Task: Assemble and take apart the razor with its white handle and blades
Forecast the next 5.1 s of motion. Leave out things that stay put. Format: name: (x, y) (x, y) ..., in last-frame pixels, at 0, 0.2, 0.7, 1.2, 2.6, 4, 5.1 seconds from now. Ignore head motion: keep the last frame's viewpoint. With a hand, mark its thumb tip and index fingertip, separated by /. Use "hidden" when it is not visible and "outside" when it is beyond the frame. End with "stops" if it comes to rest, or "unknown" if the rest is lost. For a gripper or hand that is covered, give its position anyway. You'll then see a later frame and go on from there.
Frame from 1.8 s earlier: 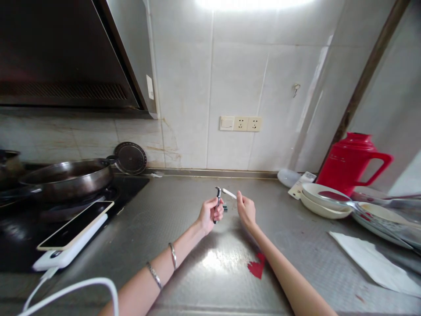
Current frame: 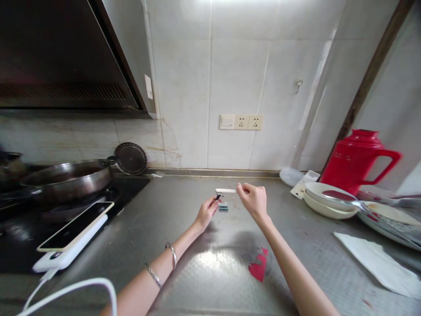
white toothbrush: (234, 191) (237, 193) (231, 189) (215, 210) (218, 208) (227, 194) (226, 192)
left hand: (219, 200)/(222, 203) (218, 199)/(220, 203) (215, 195)/(217, 197) (217, 196)/(215, 199) (217, 195)/(215, 201) (214, 197)/(213, 202) (215, 198)/(214, 205)
right hand: (240, 185)/(244, 197) (243, 186)/(248, 197) (231, 194)/(229, 196) (214, 216)/(215, 222) (217, 209)/(218, 217) (228, 191)/(231, 199) (228, 190)/(230, 197)

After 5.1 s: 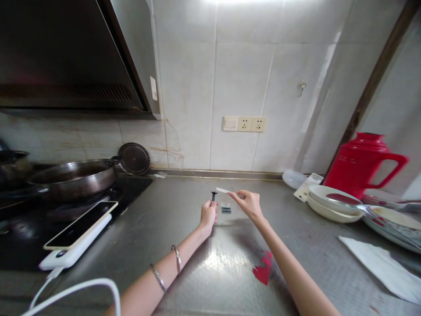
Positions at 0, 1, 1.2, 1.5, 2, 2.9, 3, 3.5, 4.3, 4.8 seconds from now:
black and silver razor handle: (213, 201) (214, 199) (212, 199) (210, 196) (207, 192) (208, 192) (208, 192) stops
white toothbrush: (230, 193) (229, 193) (234, 194) (234, 194) (233, 192) (225, 215) (224, 218) (220, 223) stops
left hand: (219, 200)/(218, 206) (218, 199)/(218, 205) (217, 199)/(217, 205) (215, 196)/(215, 201) (212, 192)/(211, 197) (212, 191)/(212, 196) (213, 191)/(212, 197) (213, 192)/(212, 197) (214, 194)/(213, 199) (215, 195)/(214, 200)
right hand: (232, 191)/(234, 198) (231, 193)/(233, 199) (234, 193)/(236, 199) (233, 193)/(235, 198) (233, 195)/(231, 202) (225, 208)/(226, 217) (224, 210)/(225, 217) (221, 215)/(222, 217) (229, 203)/(228, 202) (227, 207)/(226, 208)

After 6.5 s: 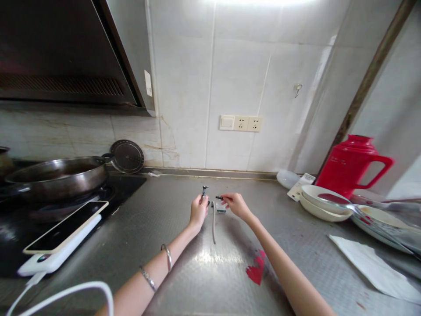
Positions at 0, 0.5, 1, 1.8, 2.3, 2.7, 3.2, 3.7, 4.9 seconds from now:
black and silver razor handle: (203, 197) (205, 199) (214, 200) (214, 201) (215, 202) (215, 202) (215, 203) (215, 203) (208, 197)
razor blade cartridge: (220, 197) (219, 192) (218, 187) (215, 189) (216, 189) (216, 189) (215, 190) (216, 191) (206, 178)
left hand: (209, 196)/(208, 201) (206, 196)/(210, 197) (217, 204)/(216, 202) (217, 204)/(216, 204) (218, 204)/(216, 203) (218, 204)/(216, 204) (218, 205)/(217, 204) (218, 205)/(216, 205) (207, 189)/(212, 191)
right hand: (224, 198)/(218, 199) (223, 194)/(221, 193) (224, 189)/(220, 188) (222, 191)/(217, 190) (223, 191)/(218, 190) (223, 191)/(218, 191) (223, 192)/(217, 193) (222, 193)/(218, 195) (210, 199)/(207, 201)

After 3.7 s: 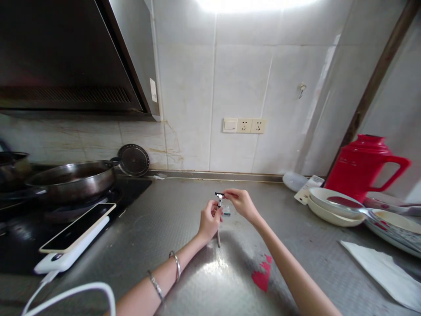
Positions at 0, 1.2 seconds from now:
black and silver razor handle: (219, 205) (212, 199)
razor blade cartridge: (220, 194) (210, 181)
left hand: (222, 208)/(220, 207) (211, 191)/(216, 193)
right hand: (226, 195)/(222, 197) (214, 202)/(211, 204)

